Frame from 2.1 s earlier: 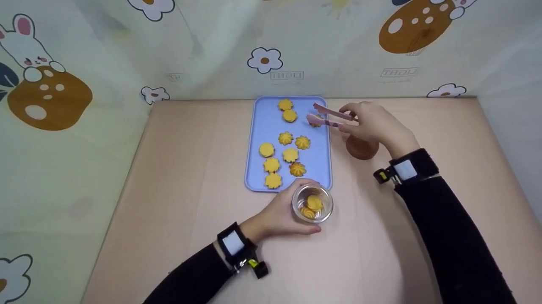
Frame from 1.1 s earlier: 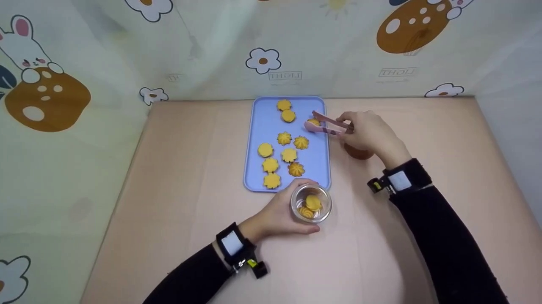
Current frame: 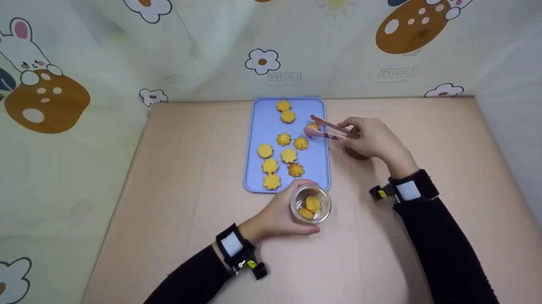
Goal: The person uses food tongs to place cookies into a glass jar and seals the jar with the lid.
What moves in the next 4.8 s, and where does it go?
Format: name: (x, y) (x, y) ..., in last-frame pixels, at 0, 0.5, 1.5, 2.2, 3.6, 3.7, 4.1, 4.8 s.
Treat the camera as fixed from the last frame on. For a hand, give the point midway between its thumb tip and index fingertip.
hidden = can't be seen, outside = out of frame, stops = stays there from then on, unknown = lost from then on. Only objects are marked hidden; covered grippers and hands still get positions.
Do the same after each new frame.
pink food tongs: (332, 130) (334, 128) (315, 132) (323, 135) (339, 134) (339, 136) (357, 165) (355, 202)
yellow flower-shaped cookie: (313, 128) (304, 129) (296, 127) (303, 131) (310, 130) (309, 132) (308, 158) (312, 203)
right hand: (336, 137) (338, 135) (318, 136) (329, 141) (342, 142) (344, 144) (365, 175) (359, 208)

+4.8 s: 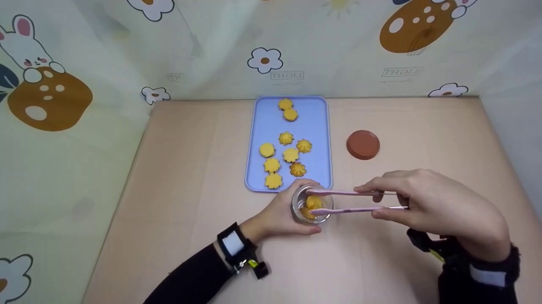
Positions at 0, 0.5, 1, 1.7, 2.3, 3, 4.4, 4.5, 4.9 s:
pink food tongs: (357, 202) (355, 197) (342, 178) (318, 112) (307, 112) (304, 119) (342, 134) (347, 143) (356, 179)
yellow flower-shaped cookie: (313, 203) (309, 213) stops
yellow round scalloped cookie: (290, 114) (290, 114) (290, 114) (290, 114) (290, 114) (288, 113) (305, 122) (306, 134) (309, 185)
right hand: (361, 208) (358, 205) (347, 186) (319, 119) (308, 120) (307, 127) (347, 146) (352, 154) (367, 186)

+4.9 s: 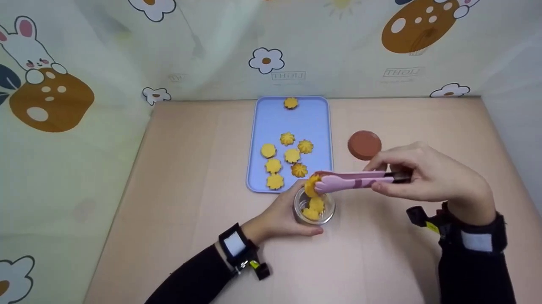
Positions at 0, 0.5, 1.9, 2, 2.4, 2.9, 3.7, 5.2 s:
pink food tongs: (359, 180) (356, 186) (351, 199) (351, 199) (351, 199) (350, 182) (326, 114) (305, 111)
yellow round scalloped cookie: (312, 186) (310, 192) (316, 205) stops
right hand: (370, 187) (365, 193) (363, 204) (363, 204) (363, 204) (359, 189) (330, 122) (308, 118)

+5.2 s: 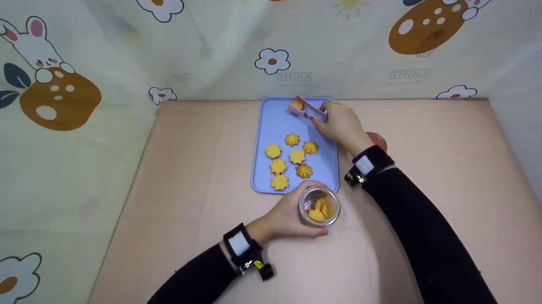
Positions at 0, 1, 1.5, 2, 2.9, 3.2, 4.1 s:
pink food tongs: (311, 111) (320, 126) (342, 137) (362, 179) (361, 201) (359, 203) (355, 201)
yellow flower-shaped cookie: (296, 105) (299, 118) (305, 127) (317, 179) (322, 204) stops
right hand: (313, 119) (326, 135) (350, 149) (374, 186) (373, 208) (369, 210) (364, 207)

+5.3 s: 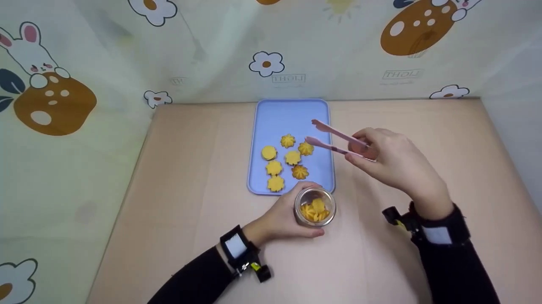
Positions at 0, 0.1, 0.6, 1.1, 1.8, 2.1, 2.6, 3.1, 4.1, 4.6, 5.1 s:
pink food tongs: (340, 143) (335, 142) (328, 150) (325, 152) (327, 151) (327, 152) (327, 152) (327, 151) (340, 146) (361, 165) (363, 193)
golden ridged swirl cookie: (306, 149) (306, 149) (306, 149) (306, 149) (307, 147) (306, 147) (306, 147) (305, 146) (308, 143) (314, 163) (318, 197)
right hand: (345, 153) (341, 153) (334, 158) (332, 159) (333, 160) (333, 160) (333, 160) (334, 159) (345, 155) (375, 177) (376, 204)

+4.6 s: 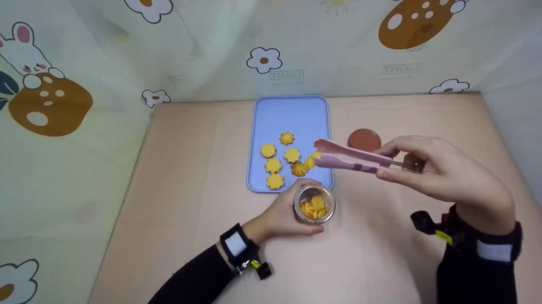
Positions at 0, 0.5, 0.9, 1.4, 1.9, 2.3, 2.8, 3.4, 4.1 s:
pink food tongs: (361, 160) (363, 189) (363, 195) (363, 191) (350, 164) (326, 149) (315, 150) (314, 153) (311, 157)
golden ridged swirl cookie: (313, 160) (318, 194) stops
right hand: (375, 172) (376, 200) (376, 204) (373, 200) (359, 174) (333, 156) (321, 159) (321, 161) (320, 165)

